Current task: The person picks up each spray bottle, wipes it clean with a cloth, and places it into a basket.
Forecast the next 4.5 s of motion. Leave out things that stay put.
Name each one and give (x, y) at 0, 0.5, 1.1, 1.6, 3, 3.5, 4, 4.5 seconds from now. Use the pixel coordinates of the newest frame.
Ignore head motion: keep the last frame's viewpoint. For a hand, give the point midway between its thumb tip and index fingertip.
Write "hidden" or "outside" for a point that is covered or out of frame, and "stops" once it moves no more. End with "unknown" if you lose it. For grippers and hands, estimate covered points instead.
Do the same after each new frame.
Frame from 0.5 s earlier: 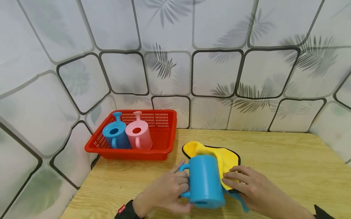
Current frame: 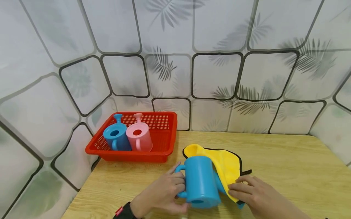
blue plastic watering can: (201, 181) (197, 177) (199, 180) (202, 184) (163, 130) (160, 131) (158, 132) (160, 135)
left hand: (185, 200) (182, 196) (184, 199) (186, 203) (156, 148) (154, 144) stops
right hand: (235, 197) (238, 201) (231, 203) (232, 205) (243, 197) stops

